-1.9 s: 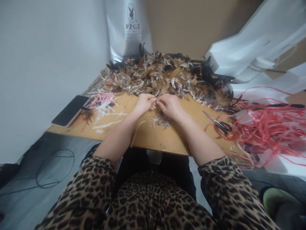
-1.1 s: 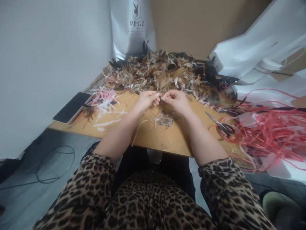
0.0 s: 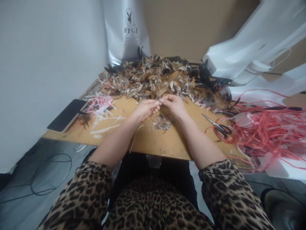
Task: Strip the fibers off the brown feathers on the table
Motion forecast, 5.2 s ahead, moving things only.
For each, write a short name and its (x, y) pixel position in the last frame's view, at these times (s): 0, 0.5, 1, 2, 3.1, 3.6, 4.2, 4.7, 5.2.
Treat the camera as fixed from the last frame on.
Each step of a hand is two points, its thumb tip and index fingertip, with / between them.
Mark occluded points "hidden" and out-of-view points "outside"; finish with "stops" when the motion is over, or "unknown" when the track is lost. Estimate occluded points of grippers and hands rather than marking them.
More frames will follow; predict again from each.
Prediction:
brown feather tuft: (164, 104) (164, 93) (162, 94) (161, 99) (161, 104) stops
left hand: (161, 102)/(161, 105) (160, 103)/(159, 104) (161, 104)/(161, 106) (163, 106)/(162, 108) (161, 113)/(159, 112) (162, 114)/(160, 112) (162, 111)/(158, 110) (161, 114)/(159, 111) (158, 111)/(159, 109)
right hand: (159, 99)/(161, 102) (160, 99)/(163, 101) (161, 100)/(164, 102) (159, 105)/(164, 107) (161, 105)/(161, 105) (162, 111)/(160, 111) (162, 112)/(162, 114) (161, 110)/(160, 111) (160, 109)/(160, 112)

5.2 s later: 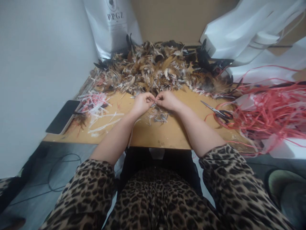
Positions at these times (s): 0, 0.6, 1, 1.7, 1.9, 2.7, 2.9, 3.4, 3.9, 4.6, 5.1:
brown feather tuft: (155, 96) (155, 96) (154, 95) (154, 95) (154, 95) (154, 95) (154, 96) (155, 96) (155, 97) (151, 83) (152, 88)
left hand: (153, 103)/(154, 101) (153, 102)/(153, 102) (151, 102)/(153, 102) (151, 101)/(153, 102) (151, 101)/(153, 101) (151, 101)/(153, 101) (151, 102)/(153, 102) (152, 104)/(151, 105) (153, 105)/(151, 105) (150, 90)/(145, 91) (158, 99)/(153, 99)
right hand: (155, 101)/(155, 104) (156, 101)/(155, 103) (156, 102)/(154, 102) (157, 102)/(154, 101) (156, 102)/(154, 102) (157, 100)/(155, 101) (158, 100)/(156, 101) (161, 100)/(159, 101) (160, 100)/(159, 101) (155, 84)/(155, 90) (154, 90)/(157, 93)

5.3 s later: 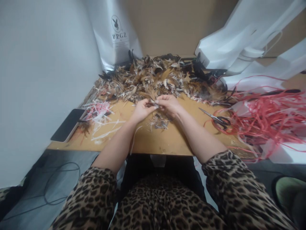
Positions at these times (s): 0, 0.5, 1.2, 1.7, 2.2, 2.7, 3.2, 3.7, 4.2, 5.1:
brown feather tuft: (151, 97) (152, 94) (154, 93) (154, 92) (152, 93) (152, 93) (152, 93) (150, 93) (151, 93) (200, 78)
left hand: (159, 108)/(154, 106) (155, 103)/(150, 102) (154, 102)/(149, 101) (154, 101)/(150, 101) (156, 104)/(152, 103) (156, 104)/(152, 103) (155, 103)/(152, 103) (153, 102)/(150, 103) (155, 103)/(150, 103) (152, 101)/(151, 101)
right hand: (154, 102)/(157, 102) (153, 102)/(156, 101) (153, 101)/(155, 102) (153, 100)/(156, 101) (153, 101)/(156, 102) (153, 99)/(157, 101) (153, 99)/(156, 100) (152, 100)/(154, 100) (152, 100)/(155, 101) (200, 82)/(199, 84)

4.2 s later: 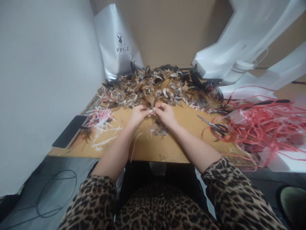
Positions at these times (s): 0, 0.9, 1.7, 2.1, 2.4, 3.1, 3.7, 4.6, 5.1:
brown feather tuft: (152, 102) (197, 88) (202, 100) hidden hidden hidden hidden hidden hidden
thin white strip: (134, 144) (134, 144) (134, 144) (134, 144) (134, 144) (134, 140) (142, 130) stops
left hand: (155, 111)/(150, 111) (152, 109)/(151, 108) (152, 110)/(152, 110) (150, 108)/(149, 108) (146, 106)/(146, 106) (141, 101)/(140, 103) (141, 102)/(141, 104) (140, 102)/(141, 104) (142, 104)/(142, 106)
right hand: (152, 108)/(155, 109) (197, 92)/(196, 94) (199, 106)/(198, 106) (203, 98)/(201, 98) (192, 97)/(191, 98) (145, 130)/(145, 132) (158, 114)/(159, 115) (151, 107)/(151, 95) (154, 107)/(153, 107)

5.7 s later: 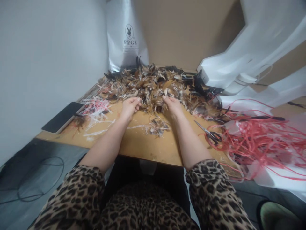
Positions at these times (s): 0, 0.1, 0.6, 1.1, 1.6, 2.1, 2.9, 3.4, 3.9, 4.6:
brown feather tuft: (160, 101) (159, 101) (152, 102) (155, 104) (154, 106) (156, 104) (153, 111) (155, 110) (153, 111) (151, 108)
left hand: (141, 99)/(141, 101) (142, 98)/(141, 101) (146, 101)/(145, 102) (146, 101)/(145, 101) (150, 104)/(149, 105) (146, 101)/(145, 103) (148, 107)/(147, 108) (150, 105)/(150, 105) (152, 107)/(150, 108) (149, 103)/(145, 104)
right hand: (162, 97)/(163, 102) (162, 98)/(163, 100) (156, 103)/(157, 100) (157, 101)/(159, 98) (153, 102)/(154, 100) (156, 100)/(158, 99) (148, 106)/(149, 104) (151, 100)/(154, 101) (148, 101)/(152, 103) (160, 112)/(160, 112)

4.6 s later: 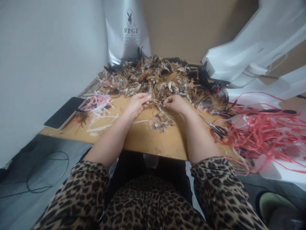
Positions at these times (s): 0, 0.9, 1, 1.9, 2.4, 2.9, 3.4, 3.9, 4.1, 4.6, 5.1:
brown feather tuft: (156, 102) (156, 108) (156, 108) (158, 104) (160, 107) (158, 106) (156, 102) (154, 100) (155, 102) (156, 104) (157, 105)
left hand: (153, 96)/(150, 97) (158, 102)/(154, 102) (157, 101)/(154, 101) (153, 99)/(153, 99) (157, 103)/(156, 104) (158, 103)/(156, 104) (152, 97)/(151, 98) (151, 94)/(148, 96) (154, 97)/(151, 98) (156, 100)/(152, 100) (156, 104)/(155, 105)
right hand: (164, 106)/(164, 106) (157, 110)/(158, 109) (156, 109)/(158, 109) (156, 97)/(158, 99) (156, 100)/(158, 101) (154, 99)/(157, 100) (161, 102)/(161, 101) (159, 100)/(159, 101) (158, 102)/(158, 103) (160, 102)/(159, 104) (161, 103)/(159, 103)

